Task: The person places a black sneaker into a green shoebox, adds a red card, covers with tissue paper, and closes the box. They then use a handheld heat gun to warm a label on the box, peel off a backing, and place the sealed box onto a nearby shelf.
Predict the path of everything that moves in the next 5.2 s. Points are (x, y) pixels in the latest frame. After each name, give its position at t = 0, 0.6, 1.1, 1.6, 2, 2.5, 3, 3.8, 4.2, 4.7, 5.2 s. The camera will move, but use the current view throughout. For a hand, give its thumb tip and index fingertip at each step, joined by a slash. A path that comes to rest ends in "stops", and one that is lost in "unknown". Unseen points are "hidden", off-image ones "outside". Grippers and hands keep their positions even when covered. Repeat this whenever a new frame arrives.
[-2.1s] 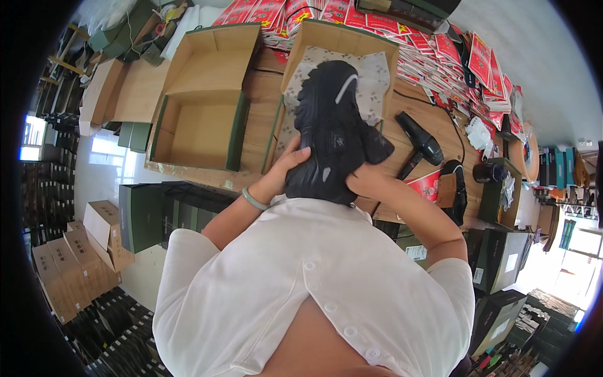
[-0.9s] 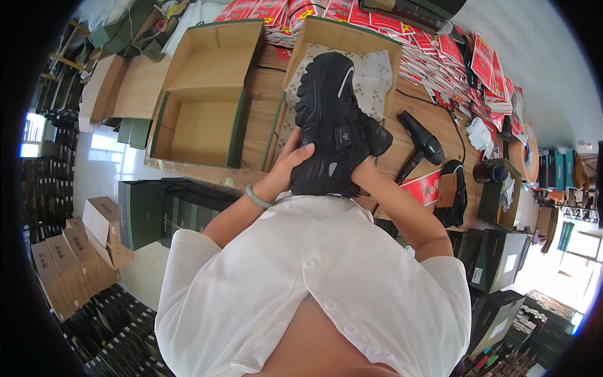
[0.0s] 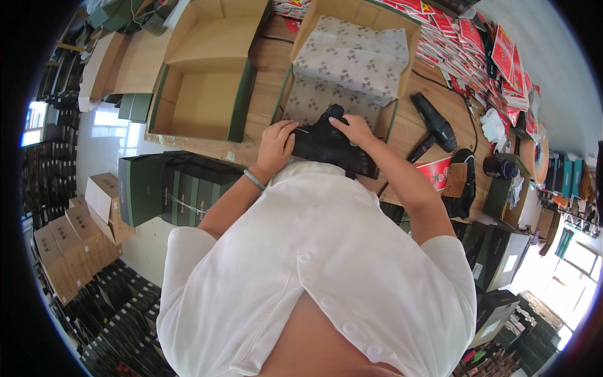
black sneaker with hang tag: (461, 183) (461, 183) (461, 183) (467, 149) (352, 103) (379, 69) (382, 69) (407, 85) (410, 83) (336, 85) (323, 96)
brown paper tag: (455, 180) (455, 180) (455, 180) (431, 165) (406, 152) (368, 134) (344, 155) (405, 129) (387, 142) (365, 123) (342, 116)
left hand: (293, 136)/(297, 125) (293, 142)/(297, 132) (292, 138)/(296, 127) (310, 127)/(311, 112) (305, 94)/(291, 77) (305, 92)/(323, 82) (311, 96)/(336, 94) (314, 101)/(344, 99) (329, 114)/(361, 123) (315, 142)/(320, 135) (306, 148)/(314, 139)
right hand: (329, 120)/(342, 128) (420, 136)/(426, 136) (456, 203)/(458, 204) (468, 195)/(488, 193) (379, 133)/(408, 113) (394, 144)/(412, 105) (356, 197)/(383, 120) (402, 112)/(403, 99) (412, 122)/(389, 98) (377, 111)/(373, 81) (345, 106)/(340, 89)

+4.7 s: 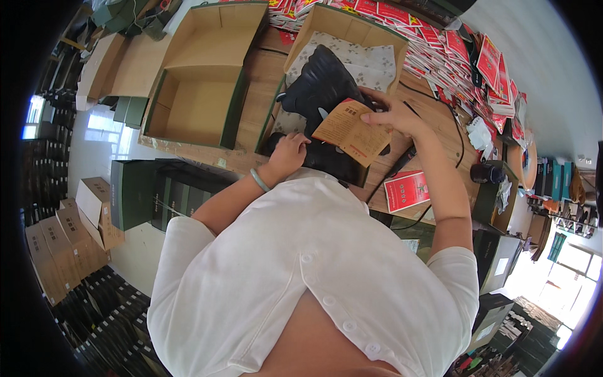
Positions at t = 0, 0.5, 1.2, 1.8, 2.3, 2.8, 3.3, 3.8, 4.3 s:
black sneaker with hang tag: (325, 92) (313, 105) (329, 110) stops
brown paper tag: (352, 132) (331, 125) (330, 120) (325, 151) (323, 150) (334, 152) (340, 157) (345, 152) (345, 154)
left hand: (305, 151)/(310, 143) (296, 157)/(304, 147) (298, 143)/(297, 135) (308, 149)/(303, 129) (310, 135)/(306, 118) (318, 138)/(309, 127) (328, 143)/(324, 140) stops
right hand: (363, 118)/(360, 90) (334, 115)/(329, 99) (334, 109)/(334, 103) (337, 173)/(337, 160) (328, 156)/(341, 144) (343, 137)/(349, 141) (347, 141)/(358, 143) (352, 155)/(359, 157) (357, 164)/(363, 167)

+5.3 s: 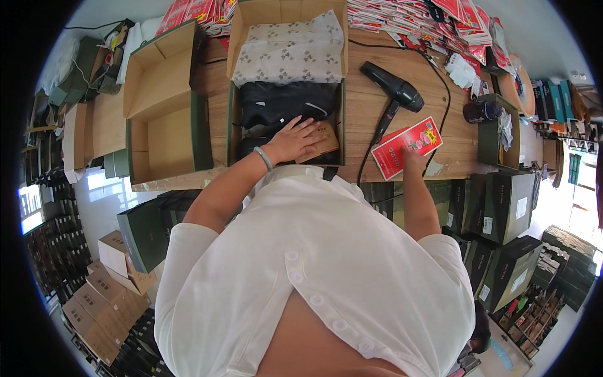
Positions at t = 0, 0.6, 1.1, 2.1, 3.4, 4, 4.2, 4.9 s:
black sneaker with hang tag: (286, 103) (286, 103) (286, 103) (280, 96) (279, 96) stops
brown paper tag: (318, 141) (306, 154) stops
large red flower-printed packet: (406, 148) (378, 82) (282, 125) (284, 130) (283, 132) (288, 129) (287, 129) (282, 131)
small red card: hidden (380, 148) (380, 148) (380, 148) hidden (397, 138) (401, 136) (394, 128)
left hand: (314, 151)/(325, 136) (258, 128)/(257, 119) (264, 136)/(261, 119) (277, 138)/(277, 122) (278, 138)/(277, 120) (278, 138)/(275, 117) (273, 137)/(270, 118) (270, 138)/(261, 116)
right hand: (404, 146)/(418, 159) (393, 103)/(401, 95) (298, 118)/(290, 97) (322, 109)/(301, 81) (315, 103)/(306, 80) (385, 147)/(416, 130) (392, 135)/(424, 135) (396, 139)/(399, 137)

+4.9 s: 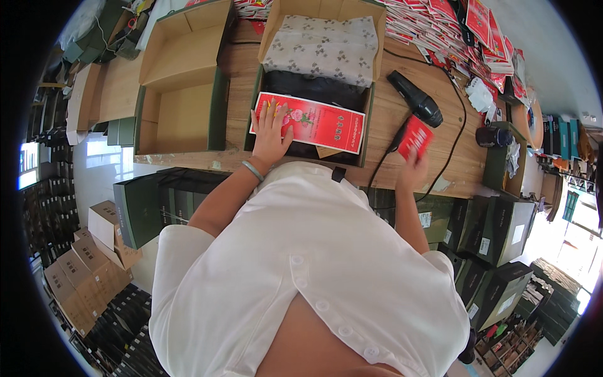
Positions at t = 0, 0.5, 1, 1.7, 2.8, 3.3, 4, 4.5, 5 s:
small red card: (415, 139) (307, 70) (324, 76) hidden hidden hidden hidden hidden hidden
patterned tissue paper: (321, 49) (321, 49) (321, 49) (321, 49) (294, 59) (307, 118) (308, 127) (307, 125) (309, 116)
left hand: (290, 128)/(285, 105) (290, 129)/(288, 109) (289, 127)/(287, 109) (289, 129)/(287, 110) (259, 105)/(256, 95) (266, 123)/(254, 109) (265, 139)/(259, 117) (279, 162)/(276, 152) (285, 170)/(275, 151)
right hand: (413, 149)/(415, 147) (332, 74)/(331, 71) (339, 78)/(340, 75) (326, 71)/(321, 70) (343, 110)/(339, 107) (337, 166)/(339, 133) (357, 169)/(357, 164) (319, 168)/(327, 158) (324, 164)/(335, 163)

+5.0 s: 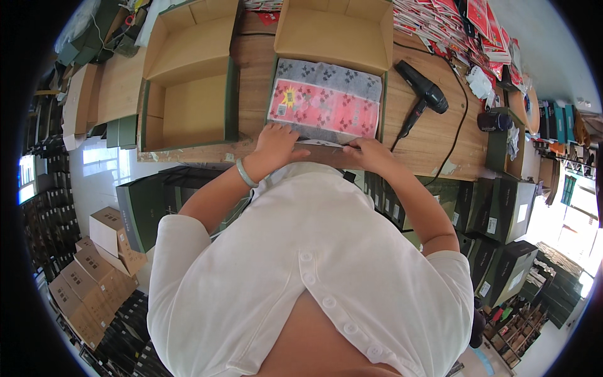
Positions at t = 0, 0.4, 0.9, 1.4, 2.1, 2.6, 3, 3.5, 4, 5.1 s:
green shoebox with white label: (326, 97) (326, 97) (326, 97) (326, 84) (323, 78) (329, 78) (325, 80) (338, 91) (336, 89) (326, 80)
black hair dryer: (424, 90) (424, 90) (424, 90) (424, 90) (424, 90) (431, 92) (427, 91) (455, 86) (416, 82) (363, 56)
left hand: (304, 158)/(292, 140) (294, 154)/(284, 145) (270, 132)/(260, 128) (262, 129)/(265, 132) (277, 98)/(265, 96) (280, 93)/(270, 90) (273, 98)/(263, 103) (281, 105)/(266, 104) (278, 51)/(274, 49) (242, 114)/(245, 99)
right hand: (343, 150)/(351, 148) (346, 153)/(355, 154) (383, 78)/(387, 82) (389, 50)/(383, 53) (375, 96)/(383, 89) (410, 112)/(417, 114) (406, 108)/(404, 110) (442, 117)/(431, 129) (384, 112)/(387, 123) (361, 104)/(383, 112)

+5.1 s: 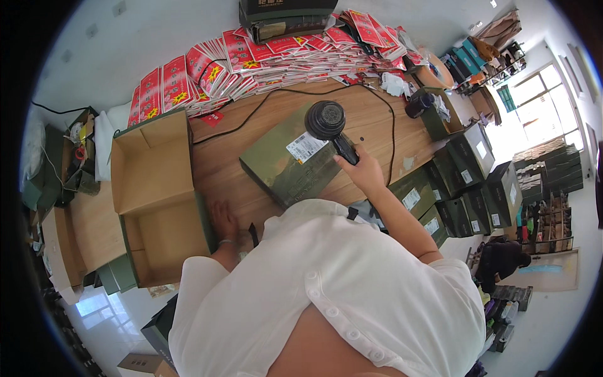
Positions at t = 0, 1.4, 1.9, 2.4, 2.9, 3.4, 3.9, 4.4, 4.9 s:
black hair dryer: (327, 123) (341, 138) (356, 125) (348, 116) (339, 108) (324, 116) (317, 124) (322, 133) (329, 139)
right hand: (338, 158)/(352, 155) (351, 176)/(360, 171) (363, 160)/(371, 161) (356, 149)/(365, 151) (346, 140)/(355, 141) (336, 152)/(344, 149) (332, 161)/(341, 158) (336, 171)/(345, 160) (344, 180)/(352, 171)

